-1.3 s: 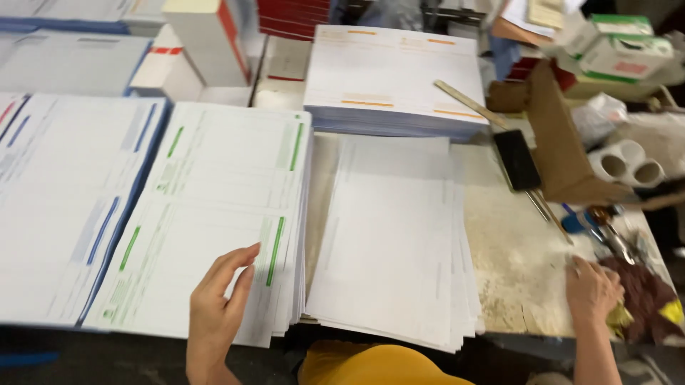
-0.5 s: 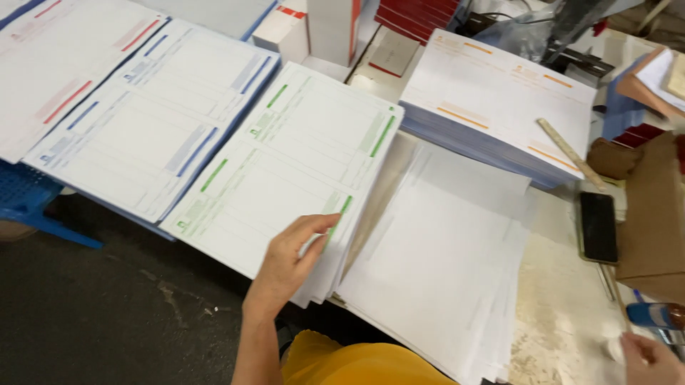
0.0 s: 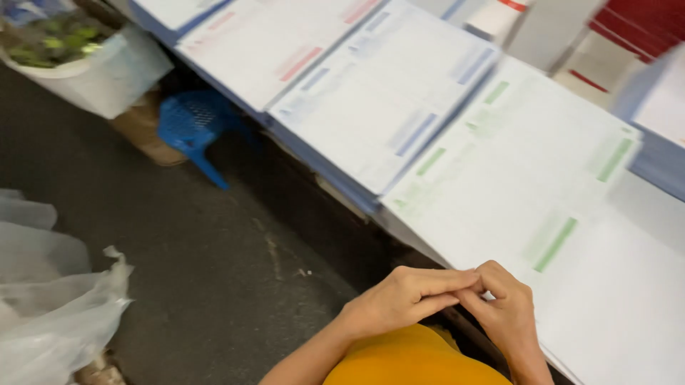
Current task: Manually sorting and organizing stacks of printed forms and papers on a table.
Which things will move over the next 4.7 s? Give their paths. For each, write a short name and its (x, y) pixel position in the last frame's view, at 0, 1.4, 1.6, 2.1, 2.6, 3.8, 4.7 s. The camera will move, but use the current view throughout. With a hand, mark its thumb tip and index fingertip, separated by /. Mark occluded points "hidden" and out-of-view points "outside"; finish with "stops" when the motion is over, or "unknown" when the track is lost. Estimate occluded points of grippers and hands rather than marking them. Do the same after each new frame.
left hand: (457, 302)/(477, 272) (138, 37)/(134, 32) (95, 25)/(99, 37) (33, 4)/(42, 15) outside outside (116, 3)/(124, 1)
right hand: (455, 286)/(466, 286) outside/(202, 1) outside outside outside (139, 15)/(146, 14) outside

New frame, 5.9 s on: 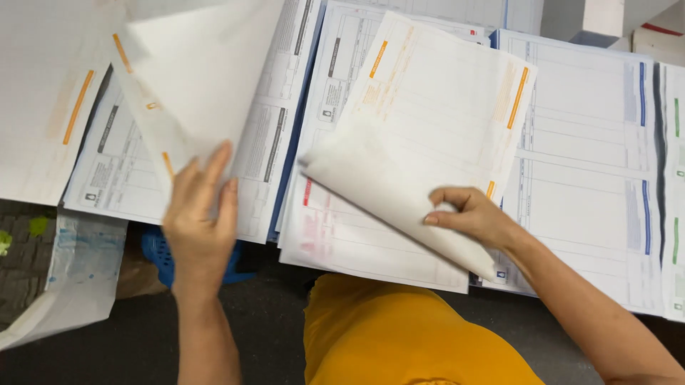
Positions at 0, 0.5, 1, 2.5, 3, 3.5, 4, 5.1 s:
orange-topped set of printed forms: (433, 134) (664, 116) (616, 159) outside outside outside hidden hidden
orange-topped set of printed forms: (193, 91) (367, 134) (354, 121) (554, 159) (559, 133) (654, 131) outside hidden
left hand: (230, 179)/(228, 155) (372, 263)/(380, 250) (351, 217)/(340, 219) (586, 273)/(586, 266) (568, 216)/(560, 211) (672, 241)/outside outside outside
right hand: (427, 220)/(431, 216) (643, 192)/(635, 182) (572, 278)/(574, 266) outside outside outside outside unknown

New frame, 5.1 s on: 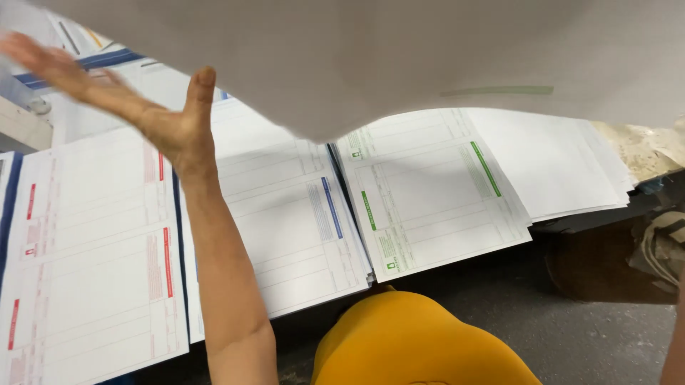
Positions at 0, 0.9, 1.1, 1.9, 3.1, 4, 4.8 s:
orange-topped set of printed forms: hidden (408, 73) (389, 81) (528, 148) hidden hidden hidden
left hand: (218, 83)/(77, 72) (270, 95)/(234, 65) (282, 123)/(190, 74) (404, 256)/(405, 242) outside outside outside

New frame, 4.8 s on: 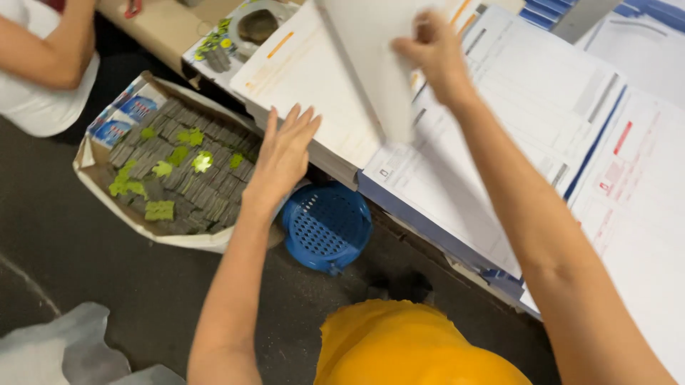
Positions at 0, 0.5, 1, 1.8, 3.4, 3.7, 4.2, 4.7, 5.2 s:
orange-topped set of printed forms: (375, 53) (504, 107) (577, 144) outside hidden outside outside outside outside
orange-topped set of printed forms: (310, 86) (330, 62) (354, 25) (505, 126) outside outside (679, 241) outside outside
left hand: (299, 144)/(318, 117) (288, 123)/(286, 115) (317, 78)/(329, 54) (452, 239)/(469, 221) (654, 368)/outside (639, 370)/(643, 362) (619, 304)/(607, 300) outside outside
right hand: (394, 37)/(408, 44) (464, 227)/(464, 202) (480, 232)/(481, 231) outside unknown

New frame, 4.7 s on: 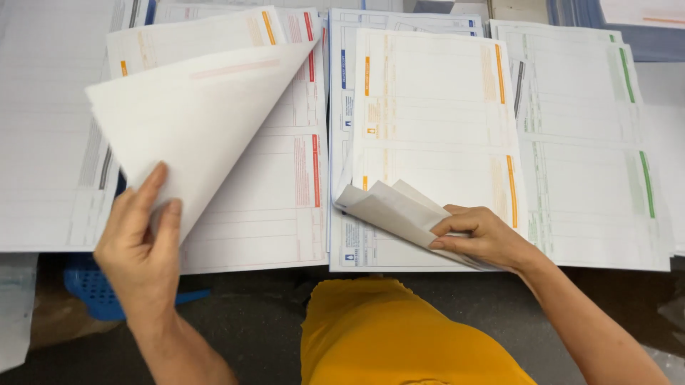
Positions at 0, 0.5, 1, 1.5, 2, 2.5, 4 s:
orange-topped set of printed forms: (433, 134) (418, 134) (561, 138) (607, 144) (605, 147) hidden (661, 31)
orange-topped set of printed forms: (198, 118) (213, 109) (333, 133) (371, 127) (396, 93) (512, 138) hidden
left hand: (173, 201)/(159, 174) (265, 198)/(290, 175) (373, 241)/(378, 234) (385, 228)/(375, 224) (381, 201)/(377, 178) (555, 255)/(570, 240) (458, 20)/outside
right hand: (434, 244)/(437, 243) (443, 185)/(448, 186) (590, 218)/(599, 223) (582, 251)/(578, 239) (641, 229)/(634, 227) unknown

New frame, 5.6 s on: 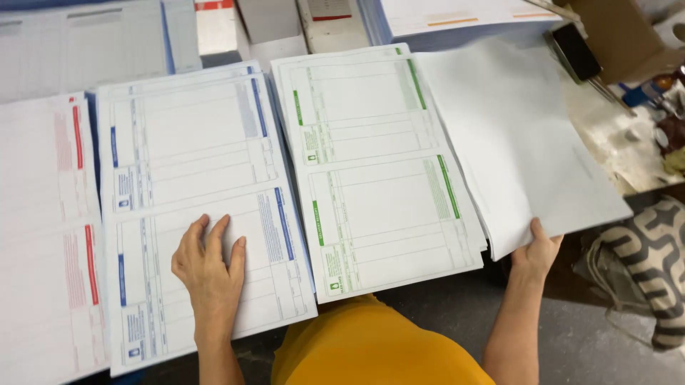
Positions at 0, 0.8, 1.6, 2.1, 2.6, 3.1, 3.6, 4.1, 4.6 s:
left hand: (242, 245)/(226, 222) (116, 303)/(107, 284) outside outside outside outside outside outside outside
right hand: (536, 219)/(557, 209) (383, 160)/(391, 123) outside outside outside outside outside outside outside

